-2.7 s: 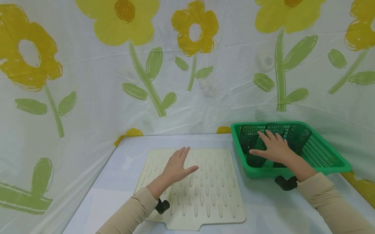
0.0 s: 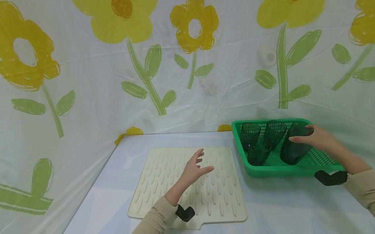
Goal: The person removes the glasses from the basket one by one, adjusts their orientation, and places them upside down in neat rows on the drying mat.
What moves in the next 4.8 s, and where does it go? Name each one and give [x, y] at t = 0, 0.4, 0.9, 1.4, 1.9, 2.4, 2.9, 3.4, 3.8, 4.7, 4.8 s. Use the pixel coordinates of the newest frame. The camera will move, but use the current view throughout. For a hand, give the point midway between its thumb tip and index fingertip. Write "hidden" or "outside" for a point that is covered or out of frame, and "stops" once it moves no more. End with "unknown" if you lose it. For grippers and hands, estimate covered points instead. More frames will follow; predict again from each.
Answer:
dark blue translucent glass: [296, 145] [294, 137] [271, 135] [250, 140] [238, 147] [232, 150] [229, 152] [228, 155] [228, 156] [225, 159] [225, 159]
right hand: [300, 132] [297, 124] [277, 122] [259, 126] [246, 133] [243, 137] [242, 144] [242, 150] [244, 156] [232, 166] [228, 167]

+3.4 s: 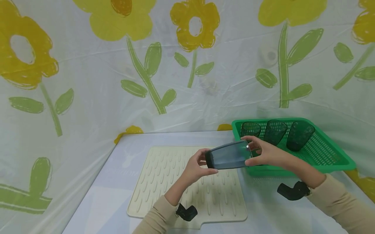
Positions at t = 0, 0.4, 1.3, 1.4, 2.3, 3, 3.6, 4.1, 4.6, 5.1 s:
dark blue translucent glass: [229, 155] [229, 156] [226, 159] [226, 159] [210, 156] [187, 152] [170, 146] [162, 145] [159, 146] [158, 147]
dark blue translucent glass: [259, 157] [259, 157] [259, 157] [259, 157] [259, 157] [259, 157] [259, 157] [259, 157] [259, 157] [261, 148]
left hand: [213, 160] [212, 158] [212, 148] [213, 148] [207, 145] [183, 141] [165, 136] [159, 135] [155, 137] [154, 138]
right hand: [242, 149] [244, 156] [232, 166] [228, 167] [234, 162] [254, 147] [259, 144] stops

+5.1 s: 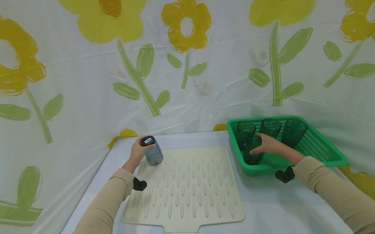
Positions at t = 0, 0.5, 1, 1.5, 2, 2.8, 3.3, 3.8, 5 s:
dark blue translucent glass: [253, 151] [253, 151] [257, 150] [265, 144] [270, 140] [269, 136] [262, 134] [253, 138] [236, 154]
left hand: [148, 141] [148, 141] [144, 140] [139, 140] [140, 139] [163, 144] [176, 150] [188, 151] [211, 161]
right hand: [253, 144] [253, 145] [258, 141] [267, 133] [272, 127] [270, 121] [263, 119] [255, 122] [245, 137]

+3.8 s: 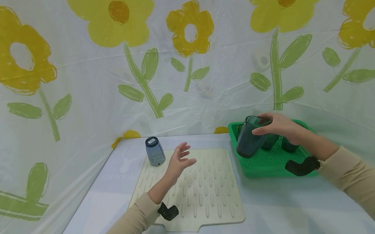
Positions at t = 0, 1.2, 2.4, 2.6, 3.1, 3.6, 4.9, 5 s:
dark blue translucent glass: [253, 136] [237, 152] [233, 159] [231, 158] [227, 162] [228, 164] [225, 161] [225, 160]
left hand: [190, 151] [212, 162] [221, 170] [219, 169] [214, 167] [212, 164] [216, 150] [216, 148]
right hand: [255, 124] [246, 139] [246, 147] [246, 148] [244, 156] [245, 163] [235, 169] [234, 168]

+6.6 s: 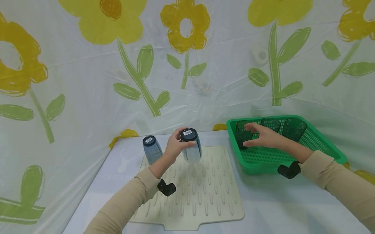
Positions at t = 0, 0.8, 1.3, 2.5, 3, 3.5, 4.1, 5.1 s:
dark blue translucent glass: [191, 145] [183, 145] [181, 147] stops
dark blue translucent glass: [243, 135] [243, 135] [243, 135] [243, 135] [244, 135] [245, 132] [249, 130] [240, 136]
left hand: [190, 136] [181, 136] [178, 137] [179, 138] [178, 140] [175, 141] [179, 144] [200, 160]
right hand: [244, 135] [244, 124] [243, 124] [245, 127] [244, 126] [246, 121] [250, 118] [245, 122]

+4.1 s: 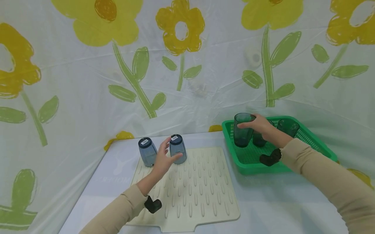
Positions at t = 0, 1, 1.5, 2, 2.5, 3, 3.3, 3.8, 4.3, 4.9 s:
dark blue translucent glass: [243, 130] [236, 135] [233, 142] [225, 150] [220, 153] [220, 152] [220, 154] [221, 156] [223, 159] [221, 163]
left hand: [175, 146] [196, 161] [209, 162] [216, 165] [216, 166] [212, 167] [211, 168] [206, 164] [204, 163] [202, 159]
right hand: [245, 119] [240, 123] [238, 130] [231, 137] [227, 139] [229, 140] [232, 144] [236, 148] [238, 157] [235, 166]

